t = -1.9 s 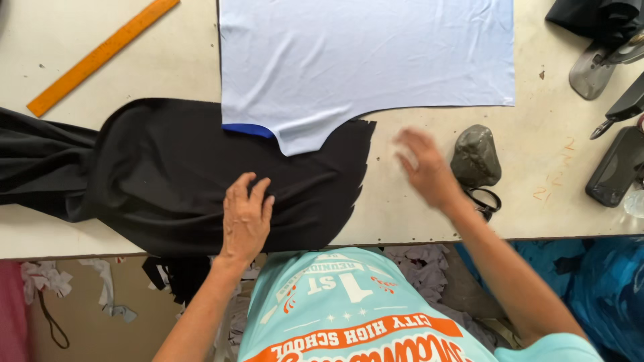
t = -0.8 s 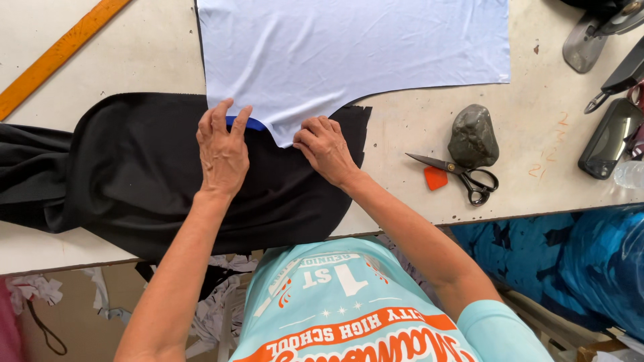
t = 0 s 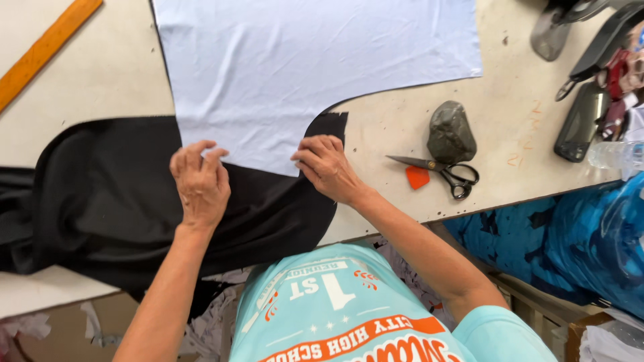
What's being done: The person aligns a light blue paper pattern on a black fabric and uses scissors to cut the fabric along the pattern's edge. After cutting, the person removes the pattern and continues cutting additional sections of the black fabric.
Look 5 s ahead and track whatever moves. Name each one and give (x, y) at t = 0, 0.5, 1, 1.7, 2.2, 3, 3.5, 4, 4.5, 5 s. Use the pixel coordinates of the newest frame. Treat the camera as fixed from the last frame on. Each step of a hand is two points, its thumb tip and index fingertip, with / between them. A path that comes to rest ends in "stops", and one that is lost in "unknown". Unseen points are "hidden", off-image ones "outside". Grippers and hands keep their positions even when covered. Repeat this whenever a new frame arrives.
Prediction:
light blue fabric pattern piece: (307, 50) (309, 40) (312, 40) (314, 45) (318, 46) (316, 50) (324, 41) (322, 40) (320, 41) (310, 5)
left hand: (214, 164)/(224, 155) (269, 152)/(272, 144) (312, 119)/(307, 116) (313, 105)/(311, 114) (316, 106)/(316, 110) (315, 113)/(315, 116) (239, 117)/(233, 107) (196, 143)/(190, 151) (199, 138)/(197, 135) (138, 132)/(135, 126)
right hand: (295, 164)/(294, 158) (344, 138)/(339, 126) (377, 95)/(372, 88) (404, 80)/(402, 83) (400, 81)/(401, 81) (403, 85)/(401, 87) (421, 78)/(416, 70) (304, 146)/(293, 138) (232, 143)/(235, 138) (186, 40)/(172, 18)

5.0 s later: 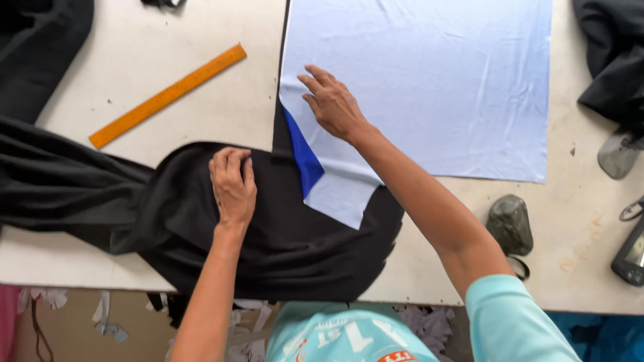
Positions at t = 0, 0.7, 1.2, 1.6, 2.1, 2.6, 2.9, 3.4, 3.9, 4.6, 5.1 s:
light blue fabric pattern piece: (415, 90) (408, 101) (408, 104) (406, 102) (406, 115) (412, 119) (414, 117) (415, 118) (405, 123) stops
left hand: (247, 159)/(247, 154) (244, 163)/(248, 157) (244, 164)/(247, 157) (245, 163)/(248, 155) (304, 178)/(295, 177) (323, 173)/(305, 172) (298, 171)/(292, 175) (279, 178)/(271, 176) (301, 187)/(295, 176) (366, 210)/(357, 210) (366, 213)/(359, 211)
right hand: (304, 96)/(299, 77) (284, 70)/(290, 41) (285, 65)/(293, 38) (289, 64)/(300, 35) (422, 128)/(423, 112) (362, 216)/(361, 201) (361, 215)/(359, 200) (360, 216)/(358, 200) (384, 203)/(386, 185) (415, 173)/(420, 173) (418, 182)/(410, 171)

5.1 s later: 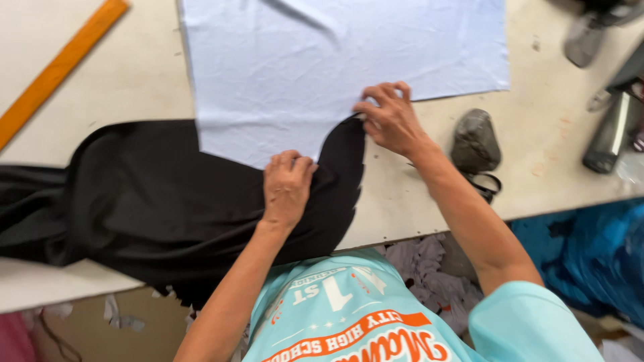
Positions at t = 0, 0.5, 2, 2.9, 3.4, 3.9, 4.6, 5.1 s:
light blue fabric pattern piece: (337, 55) (338, 65) (334, 70) (334, 70) (341, 67) (346, 66) (349, 76) (349, 76)
long black fabric: (161, 201) (161, 201) (171, 203) (203, 202) (204, 199) (202, 202) (179, 223) (179, 223)
black tailor's scissors: (477, 185) (477, 185) (477, 185) (477, 185) (477, 185) (477, 185) (455, 180) (458, 179)
left hand: (316, 165)/(309, 165) (296, 170)/(298, 165) (294, 198)/(289, 196) (365, 156)/(360, 143) (366, 151)/(361, 133) (366, 152)/(361, 133) (324, 214)/(316, 203) (319, 192)/(307, 175)
right hand: (368, 120)/(356, 110) (363, 170)/(354, 166) (412, 202)/(404, 190) (374, 117)/(371, 113) (354, 113)/(355, 111) (359, 118)/(357, 113) (485, 209)/(478, 186) (488, 208)/(482, 192)

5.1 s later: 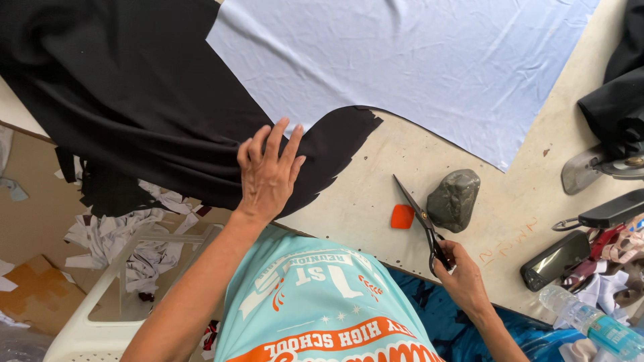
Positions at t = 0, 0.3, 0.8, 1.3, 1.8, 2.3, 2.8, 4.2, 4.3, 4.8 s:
light blue fabric pattern piece: (401, 52) (401, 52) (398, 54) (397, 57) (386, 44) stops
long black fabric: (136, 90) (136, 90) (136, 90) (136, 90) (136, 90) (154, 104) (151, 105) (146, 101) stops
black tailor's scissors: (426, 221) (416, 219) (361, 157) (361, 156) (361, 160) (369, 232) (348, 218) (330, 196) stops
left hand: (302, 152)/(301, 127) (293, 136)/(300, 129) (293, 144)/(288, 139) (290, 140)/(286, 139) (289, 147)/(287, 142) (296, 183)/(294, 172) (294, 182)/(294, 171) (291, 182)/(291, 174) stops
right hand: (435, 261)/(438, 245) (420, 257)/(424, 243) (373, 191)/(374, 185) (374, 189)/(374, 183) (373, 199)/(375, 189) (378, 267)/(391, 264) (354, 256)/(368, 252) (336, 230)/(352, 233) stops

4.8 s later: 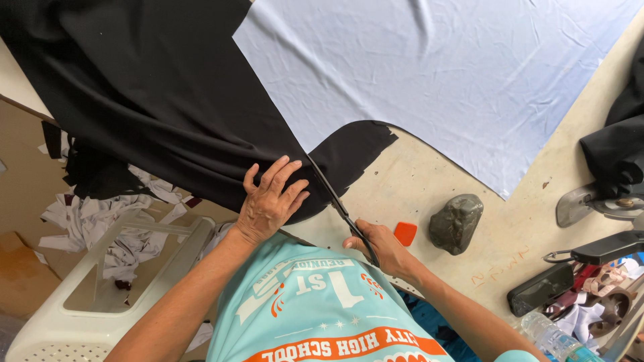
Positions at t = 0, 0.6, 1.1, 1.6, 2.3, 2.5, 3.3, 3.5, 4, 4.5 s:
long black fabric: (169, 93) (162, 93) (158, 98) (140, 86) (135, 82) (128, 81) (127, 80) (126, 81) (122, 80) (104, 12)
black tailor's scissors: (340, 206) (332, 195) (323, 177) (318, 167) (305, 146) (301, 142) (281, 113) (280, 112) (266, 91) (261, 86)
left hand: (306, 191)/(303, 183) (305, 191)/(303, 183) (305, 190)/(302, 183) (304, 191)/(300, 184) (302, 189)/(298, 184) (303, 187)/(292, 186) (301, 191)/(296, 182) (301, 187)/(293, 184) (296, 186)/(290, 185) (194, 22)/(206, 15)
right hand: (342, 240)/(358, 243) (337, 232)/(350, 238) (328, 212)/(341, 222) (320, 201)/(338, 210) (310, 177)/(325, 187) (305, 169)/(321, 186) (289, 141)/(303, 159) (287, 141)/(303, 156) (273, 117)/(290, 139) (245, 119)/(286, 143)

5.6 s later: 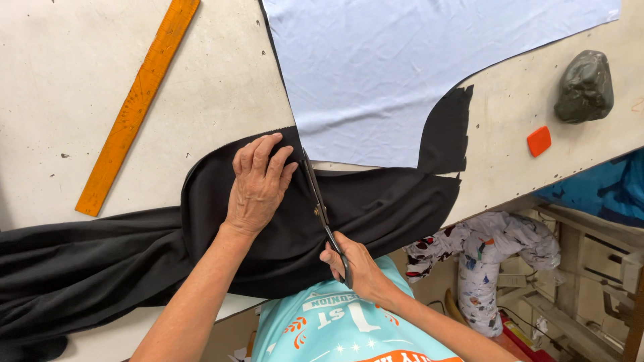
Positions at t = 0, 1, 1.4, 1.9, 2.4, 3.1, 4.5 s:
long black fabric: (211, 236) (206, 233) (207, 234) (272, 249) (332, 235) stops
black tailor's scissors: (321, 211) (315, 192) (315, 185) (381, 219) (422, 233) (428, 214) (441, 209)
left hand: (294, 161)/(289, 147) (295, 163)/(288, 148) (296, 164)/(290, 149) (296, 194)/(294, 176) (419, 146)/(428, 108) (432, 137)/(441, 97) (433, 138)/(442, 97)
right hand: (321, 251)/(335, 260) (313, 227)/(323, 244) (313, 221)/(324, 239) (380, 268)/(396, 255) (421, 269)/(424, 278) (419, 248)/(424, 257) (431, 241)/(440, 260)

